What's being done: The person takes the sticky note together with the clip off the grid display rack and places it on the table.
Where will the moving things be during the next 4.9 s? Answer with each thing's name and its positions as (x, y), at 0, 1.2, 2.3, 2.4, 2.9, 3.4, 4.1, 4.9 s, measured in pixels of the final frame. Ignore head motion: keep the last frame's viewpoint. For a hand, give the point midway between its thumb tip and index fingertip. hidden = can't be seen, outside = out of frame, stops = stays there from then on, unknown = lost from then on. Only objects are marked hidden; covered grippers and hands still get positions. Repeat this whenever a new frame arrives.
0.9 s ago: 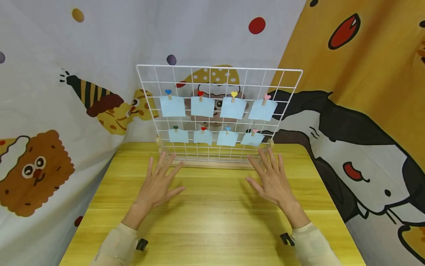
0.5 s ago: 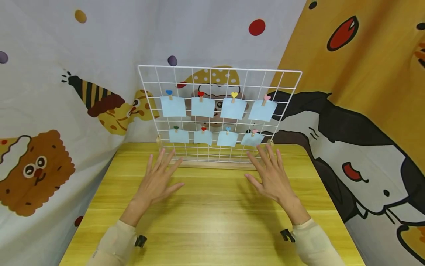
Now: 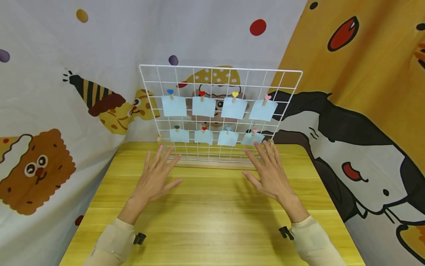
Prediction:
left hand: (182, 168) (180, 153) (169, 130) (168, 129) (165, 122) (165, 117) (165, 114) (166, 114)
right hand: (246, 161) (231, 149) (216, 133) (215, 132) (206, 126) (198, 118) (186, 107) (172, 97)

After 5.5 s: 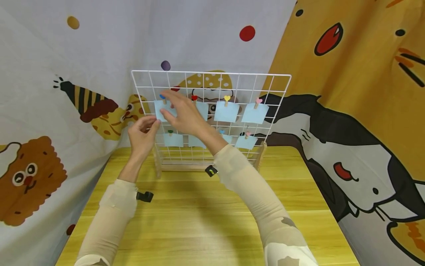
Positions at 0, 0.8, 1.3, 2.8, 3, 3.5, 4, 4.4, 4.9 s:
light blue sticky note: (163, 111) (164, 112) (163, 111) (169, 126) (171, 131) (168, 145) (167, 160) (167, 166) (169, 174)
blue heart wooden clip: (163, 98) (164, 100) hidden (170, 107) (173, 114) (188, 127) (210, 144) (221, 155) (234, 166)
left hand: (158, 119) (158, 119) (159, 119) (161, 133) (161, 138) (159, 153) (157, 167) (158, 174) (160, 181)
right hand: (161, 101) (162, 101) (163, 100) (172, 107) (175, 113) (190, 129) (212, 145) (223, 156) (236, 167)

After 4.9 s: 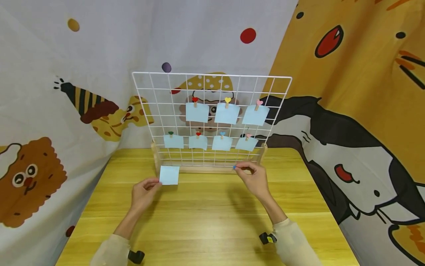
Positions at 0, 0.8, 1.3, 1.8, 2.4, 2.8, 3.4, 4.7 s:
blue heart wooden clip: (234, 168) (255, 181) (263, 182) (264, 185) stops
right hand: (236, 168) (257, 181) (265, 183) (267, 184) (266, 183) (265, 182) (265, 182) (265, 171)

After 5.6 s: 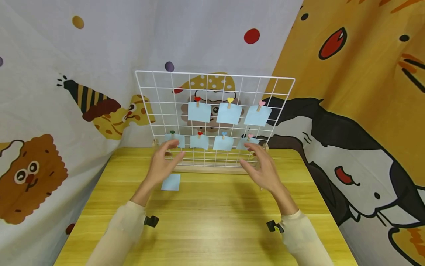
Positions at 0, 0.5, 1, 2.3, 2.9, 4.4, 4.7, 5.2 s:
left hand: (182, 148) (185, 134) (188, 126) (191, 119) stops
right hand: (244, 153) (233, 143) (223, 132) (205, 108) (199, 102) stops

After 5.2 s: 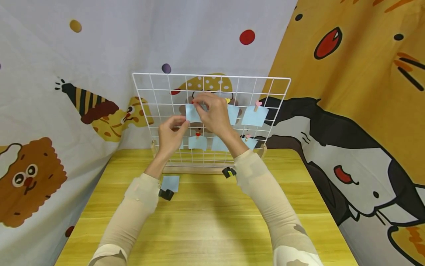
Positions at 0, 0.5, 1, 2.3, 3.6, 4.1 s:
light blue sticky note: (193, 114) (193, 114) (195, 116) (192, 130) (184, 156) (184, 167)
red heart wooden clip: (194, 102) (193, 101) (194, 102) (204, 122) (232, 153) (243, 163)
left hand: (189, 120) (189, 120) (188, 122) (183, 137) (175, 164) (176, 175)
right hand: (195, 102) (195, 101) (196, 100) (206, 123) (234, 154) (245, 165)

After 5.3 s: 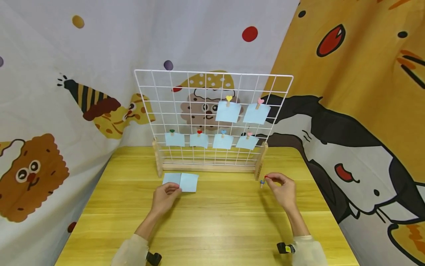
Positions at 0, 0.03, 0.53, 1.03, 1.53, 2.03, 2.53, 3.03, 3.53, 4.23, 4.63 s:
red heart wooden clip: (266, 178) (266, 178) (272, 180) (273, 183) (271, 186) (270, 188) (268, 186) stops
right hand: (268, 178) (268, 178) (274, 181) (275, 184) (274, 186) (272, 186) (271, 184) stops

